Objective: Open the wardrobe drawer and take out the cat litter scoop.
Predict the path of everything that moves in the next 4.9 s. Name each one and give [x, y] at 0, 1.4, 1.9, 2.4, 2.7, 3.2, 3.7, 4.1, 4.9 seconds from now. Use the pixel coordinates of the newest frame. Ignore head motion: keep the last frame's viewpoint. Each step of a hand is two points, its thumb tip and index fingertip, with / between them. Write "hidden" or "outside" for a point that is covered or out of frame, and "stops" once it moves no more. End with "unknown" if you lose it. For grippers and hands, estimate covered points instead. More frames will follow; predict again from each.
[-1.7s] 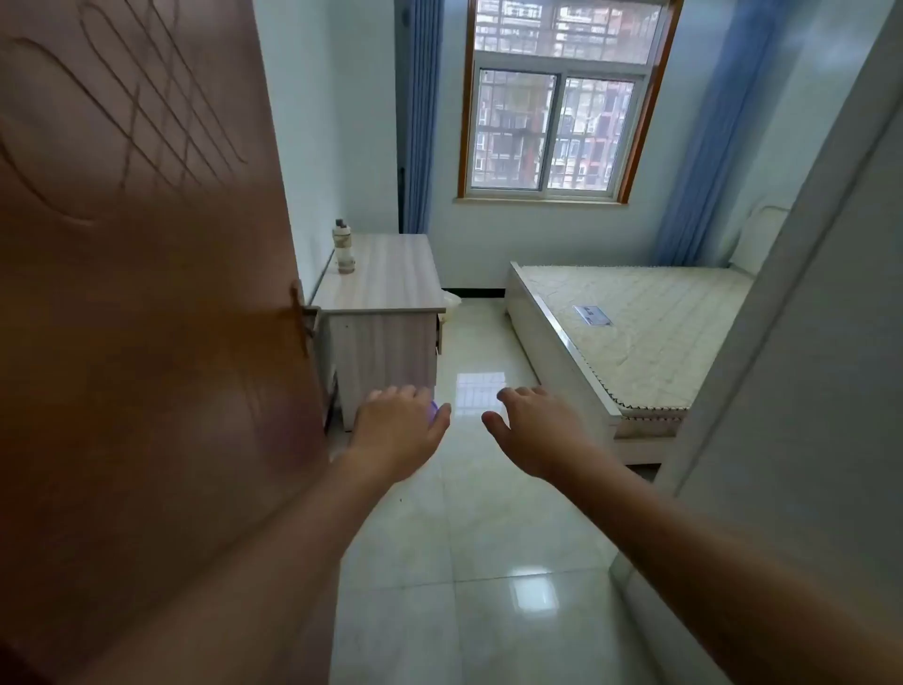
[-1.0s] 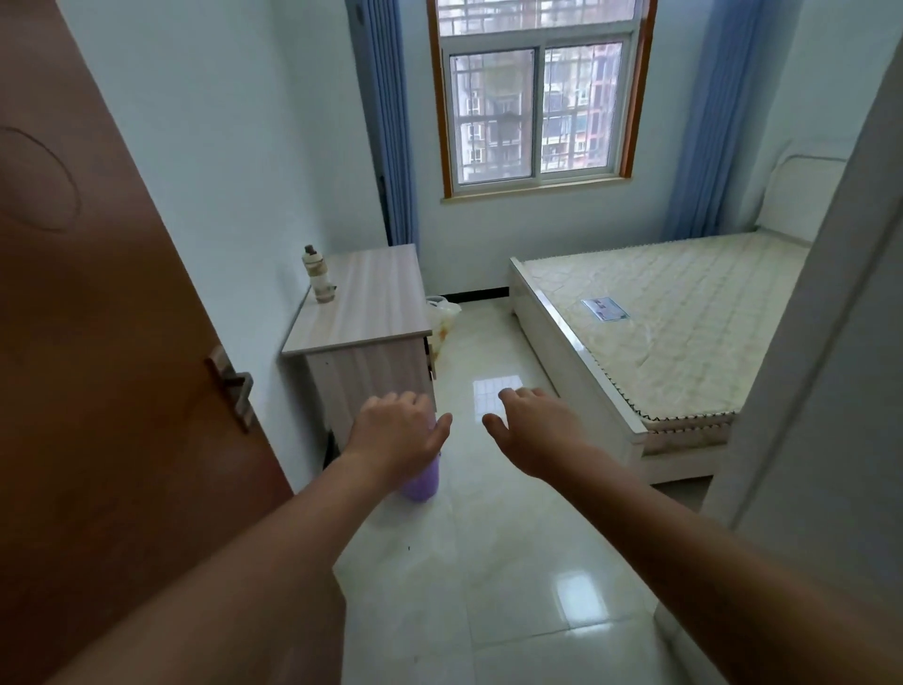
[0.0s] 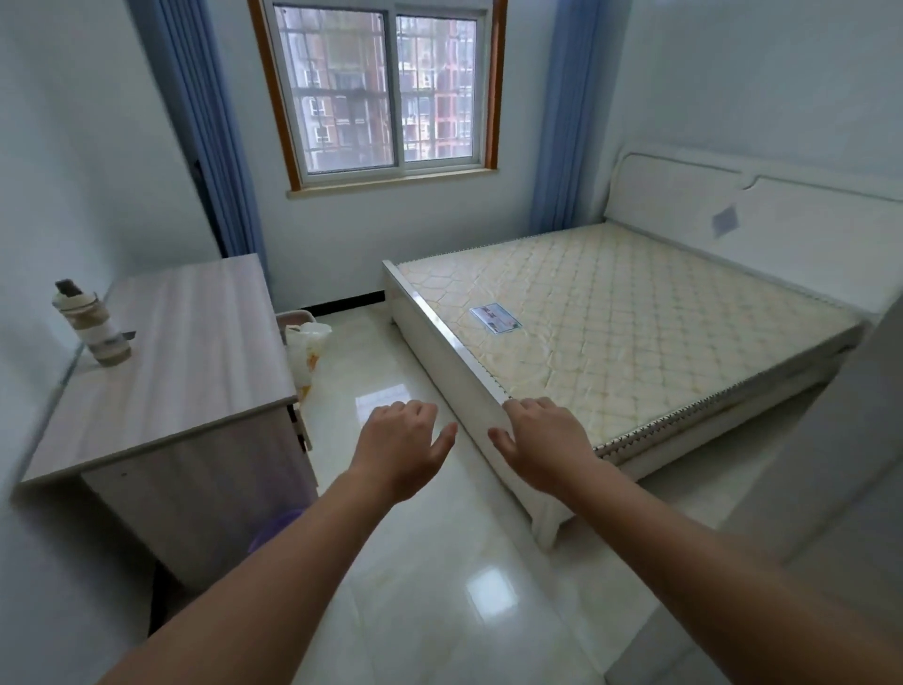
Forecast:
left hand: [453, 421]/[430, 416] [609, 282]/[602, 286] [696, 295]/[684, 299] [721, 269]/[707, 275] [752, 269]/[739, 275] [800, 256]/[789, 263] [857, 240]/[842, 246] [860, 236]/[847, 242] outside
right hand: [492, 424]/[507, 410] [631, 296]/[648, 293] [718, 308]/[735, 317] [748, 282]/[765, 286] [766, 281]/[780, 289] [823, 269]/[835, 279] [876, 251]/[886, 259] [882, 250]/[891, 258] outside

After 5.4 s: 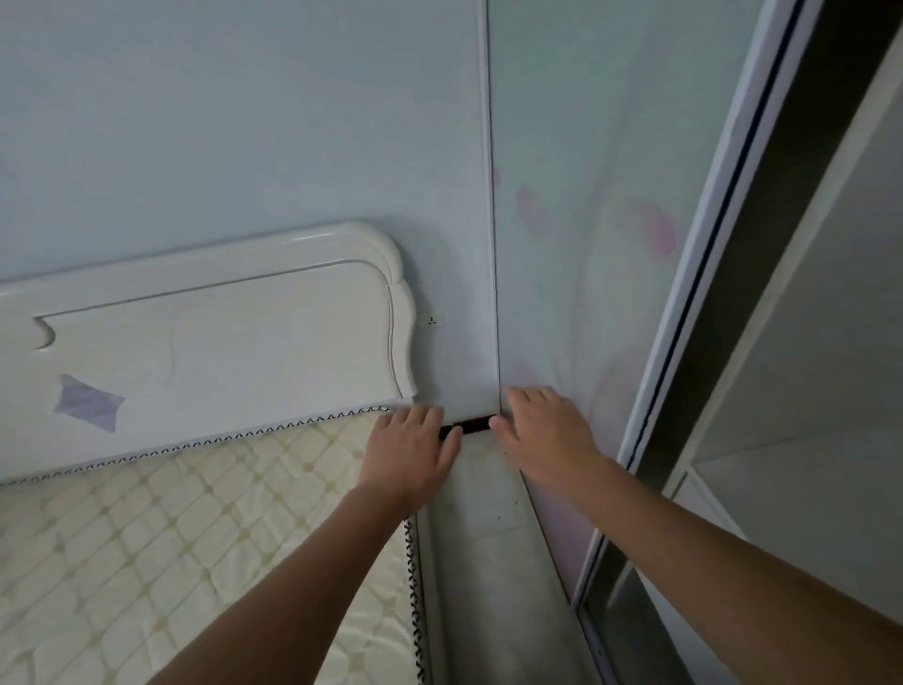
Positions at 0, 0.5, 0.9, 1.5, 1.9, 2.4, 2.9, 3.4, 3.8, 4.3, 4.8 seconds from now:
left hand: [456, 428]/[437, 429] [643, 457]/[635, 433] [798, 508]/[788, 467] outside outside outside outside outside outside outside outside
right hand: [496, 413]/[510, 403] [634, 436]/[657, 420] [858, 552]/outside outside outside outside outside outside outside unknown

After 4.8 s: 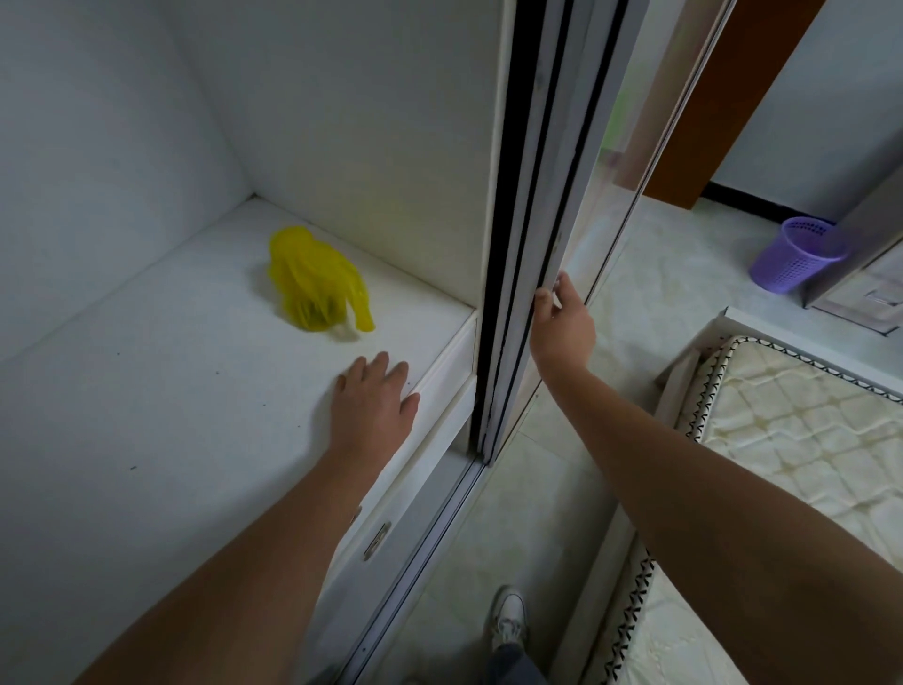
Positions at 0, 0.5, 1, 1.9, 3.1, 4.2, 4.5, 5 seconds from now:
floral sliding wardrobe door: [621, 177] [619, 183] [622, 177] [595, 268] stops
white wardrobe drawer: [409, 445] [409, 445] [409, 445] [409, 445] [409, 445] [409, 445] [311, 566] [329, 593]
left hand: [409, 398]/[395, 371] [409, 398]/[394, 370] [393, 416]/[389, 382] [252, 581]/[239, 544] [272, 561]/[258, 517] [280, 549]/[260, 501] stops
right hand: [546, 289]/[562, 273] [544, 291]/[563, 274] [544, 291]/[560, 277] [324, 526]/[335, 467] [342, 565]/[346, 504] [356, 523]/[344, 531] [349, 526]/[345, 534] [376, 543]/[375, 563]

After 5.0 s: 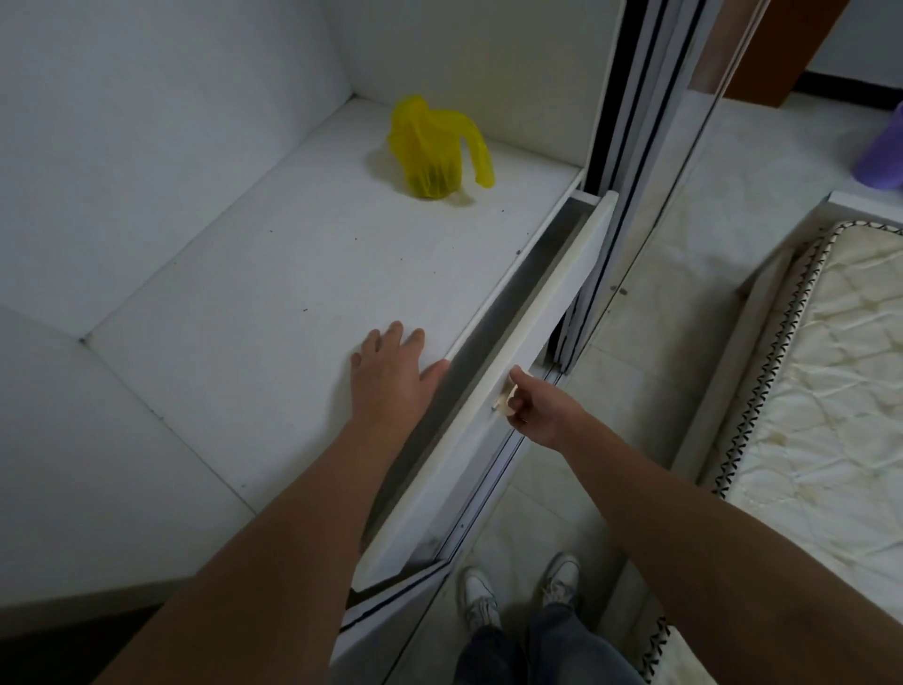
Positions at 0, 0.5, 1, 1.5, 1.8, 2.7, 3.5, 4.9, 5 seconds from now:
white wardrobe drawer: [487, 381] [500, 410] [513, 433] [524, 454] [532, 459] [568, 451] stops
gray-blue cat litter scoop: hidden [512, 377] [512, 377] [512, 377] [512, 377] [512, 377] [500, 366] [507, 354] [513, 350]
right hand: [508, 369]/[509, 384] [592, 416]/[595, 431] [645, 449]/[650, 463] [690, 472]/[696, 493] [705, 477]/[702, 486] [703, 401]/[733, 371] [520, 361]/[516, 334] [545, 360]/[543, 356] [547, 359]/[548, 355]

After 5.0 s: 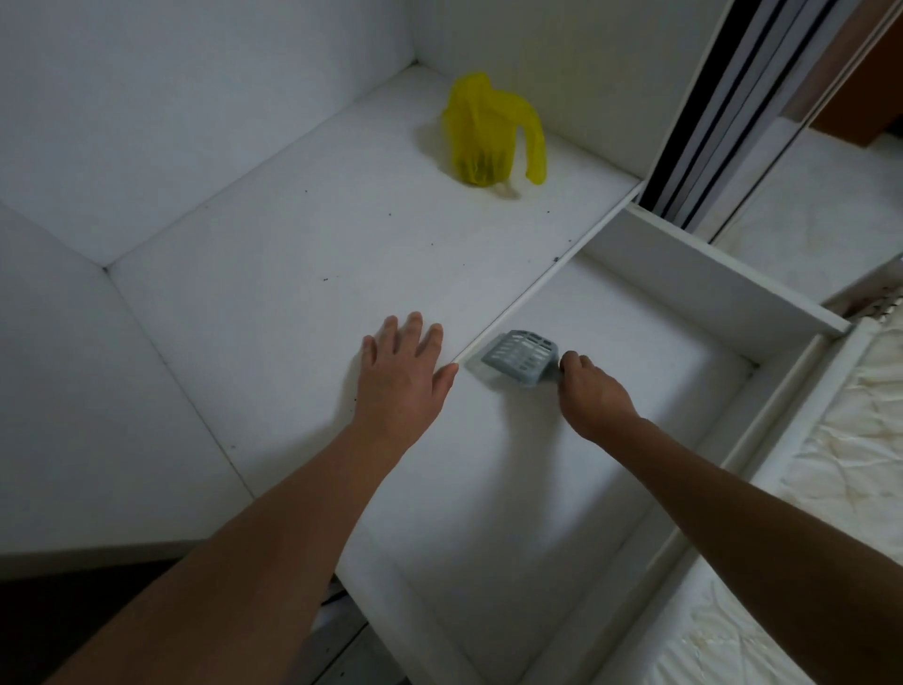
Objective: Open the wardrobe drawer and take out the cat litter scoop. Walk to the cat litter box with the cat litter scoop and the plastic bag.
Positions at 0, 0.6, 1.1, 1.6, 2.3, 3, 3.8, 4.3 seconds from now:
white wardrobe drawer: [586, 459] [586, 459] [586, 459] [586, 459] [565, 476] [553, 394] [502, 387] [498, 377]
gray-blue cat litter scoop: [531, 360] [688, 410] [864, 543] [858, 536] outside [730, 401] [660, 333] [713, 238]
left hand: [446, 361]/[426, 331] [446, 369]/[428, 334] [450, 369]/[425, 337] [590, 443]/[559, 402] [680, 567]/[710, 515] [538, 410]/[569, 378] [485, 368]/[507, 337] [512, 259]/[489, 222]
right hand: [564, 376]/[566, 372] [662, 419]/[671, 403] [751, 513]/[765, 496] [748, 505]/[763, 487] [787, 513]/[803, 489] [659, 402]/[663, 378] [621, 362]/[625, 341] [646, 288]/[647, 267]

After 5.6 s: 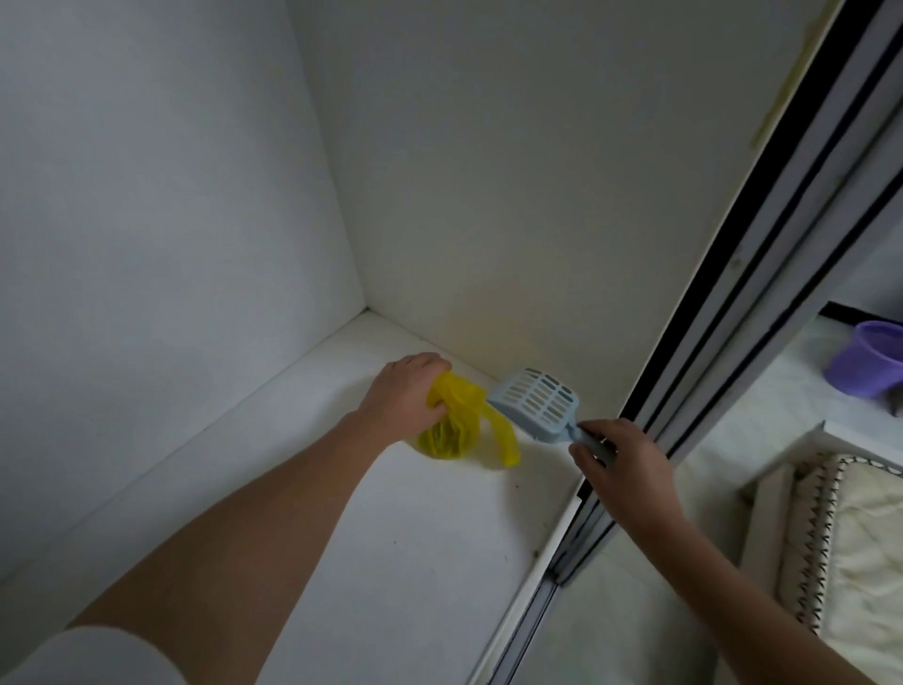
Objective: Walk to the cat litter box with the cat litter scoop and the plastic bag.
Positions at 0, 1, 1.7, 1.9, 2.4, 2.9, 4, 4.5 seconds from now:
gray-blue cat litter scoop: [547, 411] [682, 481] outside outside outside outside outside outside
yellow plastic bag: [456, 418] [578, 498] outside outside [885, 450] [902, 371] outside outside
left hand: [442, 406]/[449, 366] [564, 485]/[568, 455] outside outside [888, 436]/[882, 419] outside/[902, 342] outside outside
right hand: [574, 448]/[577, 426] [715, 536]/[720, 517] outside outside outside outside outside outside

